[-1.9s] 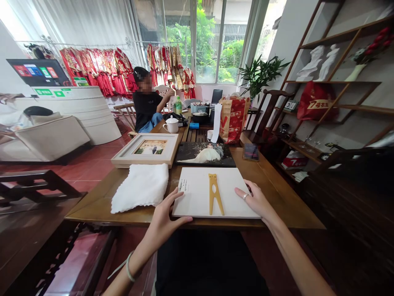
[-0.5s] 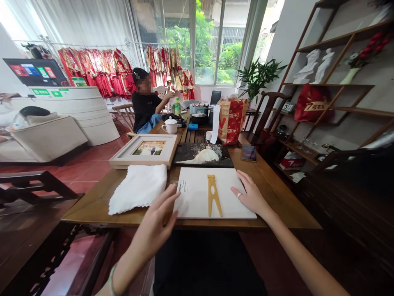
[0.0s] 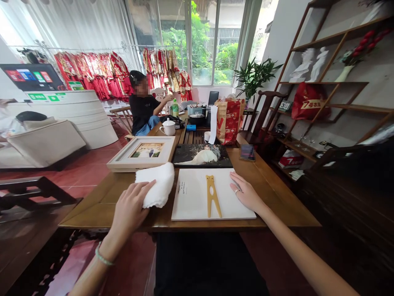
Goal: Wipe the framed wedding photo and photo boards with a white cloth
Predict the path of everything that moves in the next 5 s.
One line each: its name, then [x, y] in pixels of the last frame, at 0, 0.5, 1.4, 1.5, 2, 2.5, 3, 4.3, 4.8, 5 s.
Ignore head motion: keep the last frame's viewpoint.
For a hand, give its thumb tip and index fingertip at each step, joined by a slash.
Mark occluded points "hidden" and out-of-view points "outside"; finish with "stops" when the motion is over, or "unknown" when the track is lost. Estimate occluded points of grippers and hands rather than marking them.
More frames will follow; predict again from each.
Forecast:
white cloth: [155, 183] [187, 176] [190, 188] [191, 176] [197, 206] [200, 172] [214, 215] [214, 178] [229, 225] [219, 201]
left hand: [144, 201]/[156, 181] [192, 192]/[202, 174] [192, 206]/[204, 184] [197, 188]/[202, 172] [202, 231]/[212, 198] [209, 185]/[211, 170] [228, 249]/[233, 210] [229, 196]/[228, 175] [253, 260]/[246, 214] [237, 228]/[234, 196]
right hand: [231, 183]/[228, 174] [229, 185]/[226, 175] [230, 186]/[226, 175] [230, 186]/[226, 175] [229, 185]/[225, 175] [229, 186]/[226, 176] [232, 186]/[225, 176] [237, 185]/[231, 172] [238, 178]/[232, 173] [235, 183]/[230, 175]

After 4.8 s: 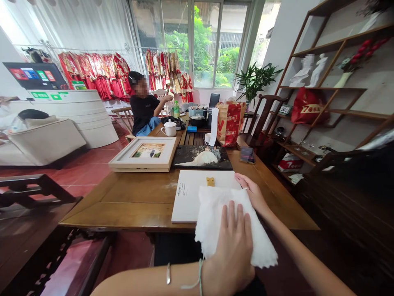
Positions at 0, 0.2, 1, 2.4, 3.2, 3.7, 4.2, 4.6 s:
white cloth: [231, 224] [222, 201] [222, 219] [211, 178] [203, 174] [202, 216] [191, 175] [190, 214]
left hand: [254, 259]/[248, 214] [239, 228]/[236, 197] [237, 254]/[240, 217] [218, 194]/[224, 177] [210, 188]/[216, 172] [207, 248]/[220, 207] [197, 189]/[202, 172] [185, 248]/[206, 206]
right hand: [239, 179]/[234, 174] [237, 185]/[232, 177] [235, 187]/[229, 179] stops

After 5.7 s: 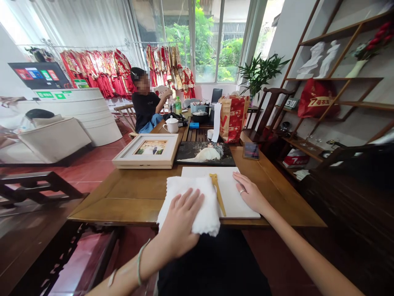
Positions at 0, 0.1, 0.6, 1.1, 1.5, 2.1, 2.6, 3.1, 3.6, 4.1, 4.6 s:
white cloth: [190, 203] [192, 187] [201, 200] [204, 171] [215, 202] [213, 170] [215, 190] [217, 184] [218, 225] [207, 175] [224, 229]
left hand: [189, 234]/[204, 198] [195, 209]/[204, 183] [207, 229]/[216, 194] [213, 182]/[215, 168] [226, 233]/[234, 201] [227, 180]/[226, 170] [226, 218]/[230, 193] [233, 206]/[227, 182] [240, 263]/[235, 216] [220, 191]/[218, 172] [252, 266]/[241, 219]

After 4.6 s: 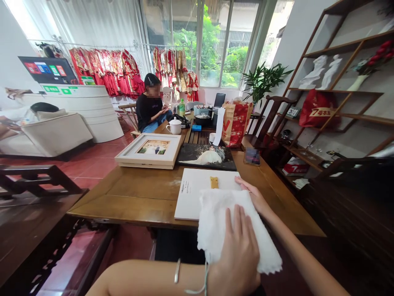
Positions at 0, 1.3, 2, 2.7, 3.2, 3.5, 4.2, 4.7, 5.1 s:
white cloth: [234, 227] [202, 176] [206, 204] [206, 196] [197, 169] [199, 173] [202, 172] [221, 213] [216, 170]
left hand: [261, 262]/[251, 218] [213, 189]/[215, 174] [213, 233]/[227, 203] [209, 222]/[227, 196] [206, 177]/[210, 167] [205, 187]/[212, 173] [210, 186]/[215, 170] [234, 248]/[241, 207] [228, 181]/[229, 169]

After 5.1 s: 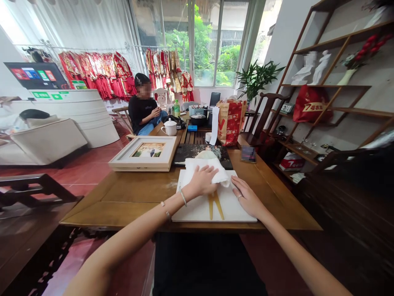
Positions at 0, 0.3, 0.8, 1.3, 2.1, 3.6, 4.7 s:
white cloth: [205, 173] [207, 186] [213, 187] [222, 198] [219, 190] [212, 183] [207, 186]
left hand: [217, 184]/[219, 171] [219, 205]/[222, 188] [226, 208]/[227, 188] [236, 223]/[238, 197] [236, 211]/[231, 187] [224, 199]/[224, 183] [219, 199]/[222, 181]
right hand: [233, 188]/[228, 179] [233, 189]/[227, 179] [235, 188]/[229, 179] [239, 187]/[238, 174] [238, 185]/[234, 178] [235, 192]/[227, 180] [234, 188]/[228, 181]

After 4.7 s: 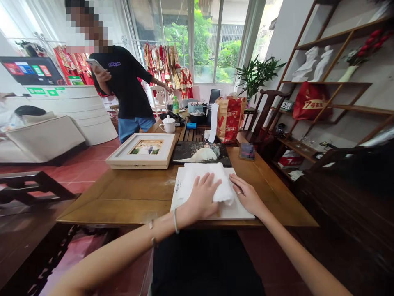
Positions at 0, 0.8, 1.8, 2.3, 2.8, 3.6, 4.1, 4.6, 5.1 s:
white cloth: [205, 183] [203, 172] [189, 175] [186, 208] [185, 175] [186, 196] [189, 178] [191, 206] [203, 173]
left hand: [217, 196]/[221, 178] [214, 183]/[215, 171] [196, 189]/[202, 172] [184, 240]/[203, 198] [193, 187]/[195, 171] [187, 222]/[200, 192] [196, 194]/[200, 175] [192, 237]/[205, 198] [216, 185]/[215, 173]

